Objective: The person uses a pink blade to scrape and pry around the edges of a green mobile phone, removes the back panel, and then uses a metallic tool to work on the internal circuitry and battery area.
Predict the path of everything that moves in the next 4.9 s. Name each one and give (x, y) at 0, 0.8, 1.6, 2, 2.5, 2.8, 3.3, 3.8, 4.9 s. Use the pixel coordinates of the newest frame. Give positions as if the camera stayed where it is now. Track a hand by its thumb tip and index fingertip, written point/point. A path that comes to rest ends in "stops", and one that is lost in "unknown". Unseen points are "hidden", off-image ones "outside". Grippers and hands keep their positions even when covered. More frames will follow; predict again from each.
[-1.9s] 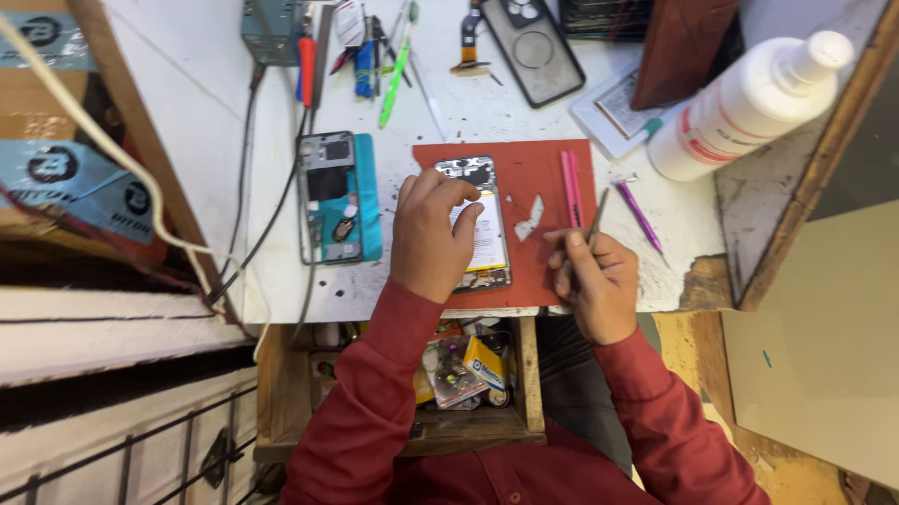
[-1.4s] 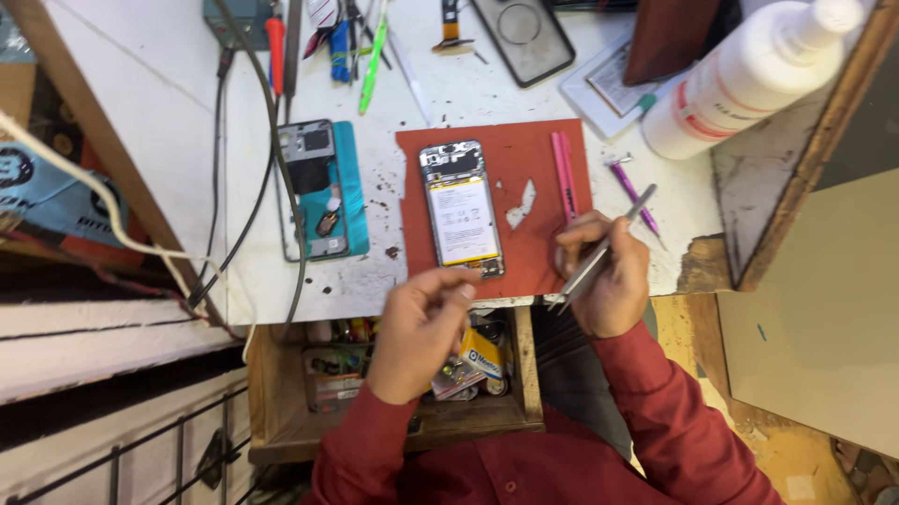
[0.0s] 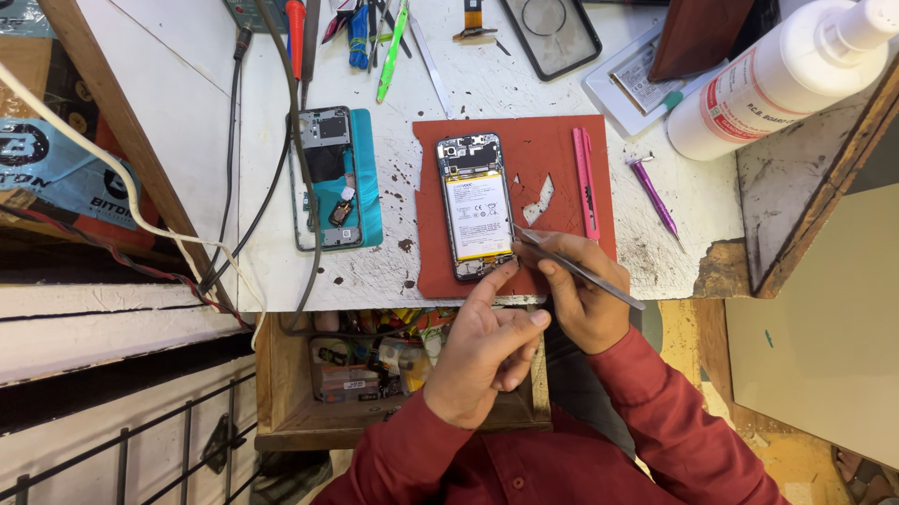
opened phone with exposed battery: (476, 208) (476, 208) (476, 208) (476, 208) (486, 190) (484, 190) (462, 195) (472, 204) (467, 214)
metal tweezers: (579, 271) (582, 263) (620, 238) (634, 234) (609, 240) (610, 241) (542, 227) (625, 280) (629, 299)
gold-backed phone display panel: hidden hidden hidden hidden hidden (513, 200) (513, 200) (558, 258) hidden
left hand: (539, 314)/(515, 268) (540, 327)/(513, 276) (530, 234)/(455, 175) (526, 213)/(458, 122) (513, 206)/(427, 121) (512, 204)/(424, 119) (474, 206)/(378, 130) (501, 220)/(411, 131) (409, 183)/(399, 178)
right hand: (543, 259)/(547, 241) (548, 253)/(548, 241) (593, 237)/(588, 223) (609, 228)/(607, 213) (583, 242)/(578, 233) (584, 243)/(579, 234) (535, 243)/(544, 245) (598, 296)/(614, 300) (627, 313)/(635, 297)

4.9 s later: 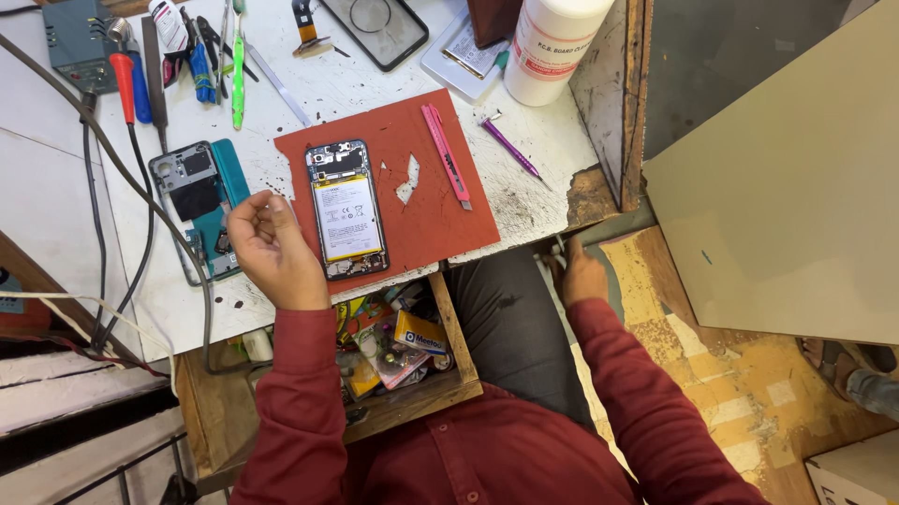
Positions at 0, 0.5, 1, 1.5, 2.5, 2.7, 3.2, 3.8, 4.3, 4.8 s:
metal tweezers: (560, 252) (590, 349) (619, 443) hidden hidden (604, 432) (639, 381) (450, 164) (451, 149) (449, 149)
left hand: (278, 199)/(272, 197) (267, 207)/(266, 203) (257, 211)/(260, 208) (247, 203)/(252, 204) (258, 205)/(262, 205) (270, 198)/(273, 201) (286, 232)/(284, 229) (264, 253)/(267, 250) (272, 249)/(274, 251) (361, 269)/(357, 252)
right hand: (563, 265)/(566, 249) (602, 401)/(605, 406) (604, 439)/(615, 450) (607, 450)/(619, 461) (579, 430)/(591, 435) (587, 424)/(597, 439) (627, 377)/(612, 395) (431, 198)/(458, 177) (442, 159)/(457, 150) (440, 154)/(457, 149)

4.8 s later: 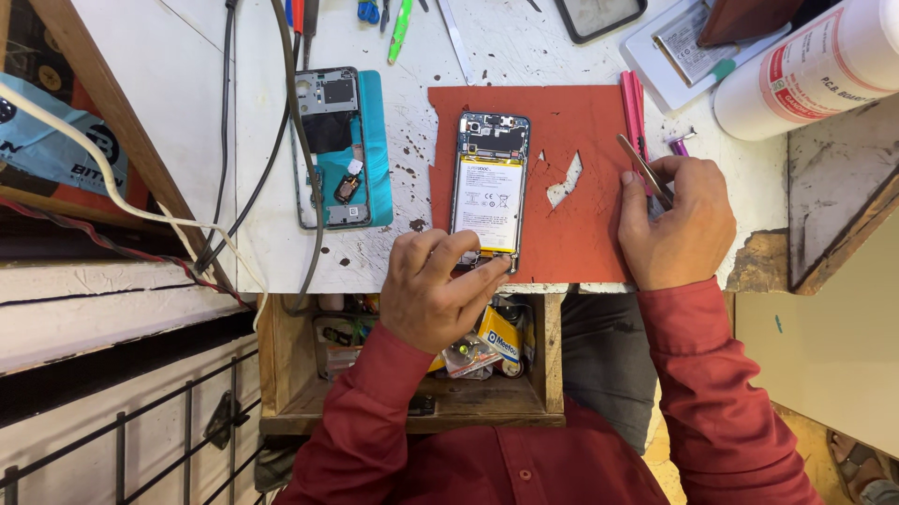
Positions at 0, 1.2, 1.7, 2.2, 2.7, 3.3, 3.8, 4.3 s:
opened phone with exposed battery: (490, 194) (490, 194) (490, 194) (490, 194) (492, 190) (541, 209) (531, 247) (539, 264)
metal tweezers: (646, 174) (628, 214) (631, 208) (645, 206) (492, 241) (612, 246) (612, 286) (608, 331)
left hand: (500, 281)/(504, 263) (439, 237)/(437, 231) (415, 232)/(423, 226) (420, 230)/(425, 224) (405, 233)/(411, 224) (408, 235)/(412, 230) (462, 255)/(452, 231) (508, 308)/(476, 234)
right hand: (631, 175)/(656, 178) (607, 202)/(620, 207) (616, 197)/(629, 206) (624, 191)/(638, 200) (447, 271)/(525, 199) (580, 283)/(564, 246) (568, 331)/(558, 263) (545, 369)/(586, 268)

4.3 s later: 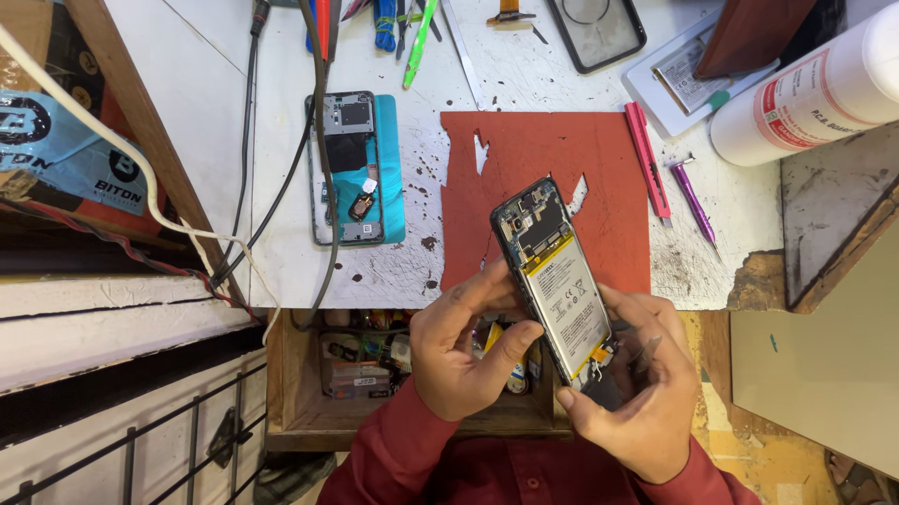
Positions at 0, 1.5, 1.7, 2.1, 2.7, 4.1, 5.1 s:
opened phone with exposed battery: (556, 286) (556, 288) (557, 305) (562, 349) (565, 347) (549, 305) (540, 298)
metal tweezers: (628, 353) hidden (647, 387) (681, 413) (682, 410) (648, 349) (656, 359)
left hand: (535, 330)/(505, 257) (550, 331)/(521, 261) (533, 324)/(523, 263) (540, 337)/(550, 283) (544, 338)/(554, 287) (546, 332)/(516, 248) (521, 302)/(504, 245)
right hand: (566, 391)/(605, 291) (553, 387)/(618, 300) (578, 385)/(613, 321) (587, 407)/(598, 361) (587, 407)/(599, 357) (595, 352)/(575, 334) (607, 352)/(581, 331)

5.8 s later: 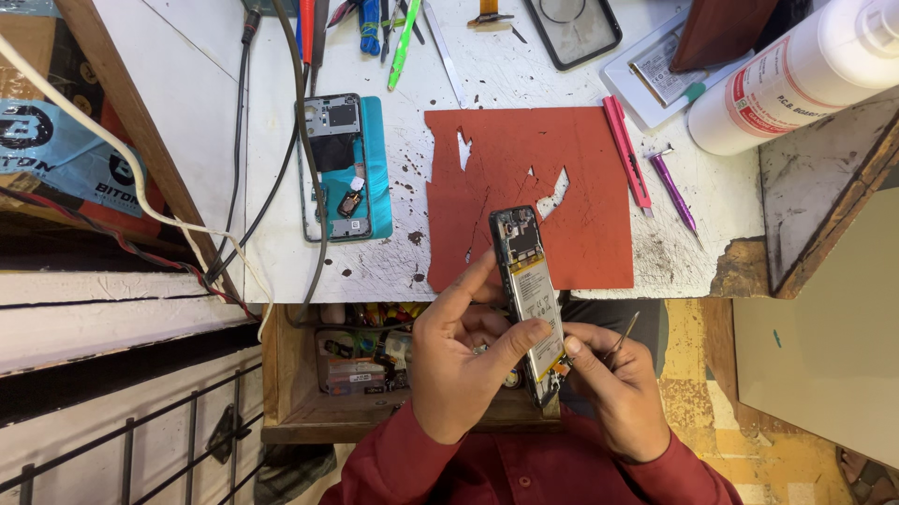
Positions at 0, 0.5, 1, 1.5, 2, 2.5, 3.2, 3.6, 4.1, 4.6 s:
opened phone with exposed battery: (531, 306) (539, 300) (543, 301) (542, 302) (539, 302) (537, 303) (532, 299) (529, 300) (511, 239) (499, 209)
metal tweezers: (620, 344) (647, 361) (648, 364) (651, 366) (645, 370) (645, 371) (646, 368) (643, 368) (639, 333) (630, 237)
left hand: (538, 328)/(497, 251) (520, 323)/(491, 250) (524, 326)/(497, 253) (523, 325)/(496, 254) (523, 321)/(496, 250) (517, 317)/(493, 249) (514, 313)/(488, 248) (512, 315)/(486, 249) (503, 257)/(471, 188) (442, 233)/(433, 209)
right hand: (573, 344)/(552, 335) (587, 358)/(576, 339) (585, 358)/(574, 338) (586, 360)/(576, 341) (583, 361)/(575, 343) (581, 361)/(572, 343) (580, 359)/(570, 340) (578, 361)/(567, 341) (592, 336)/(581, 317) (624, 277)/(633, 222)

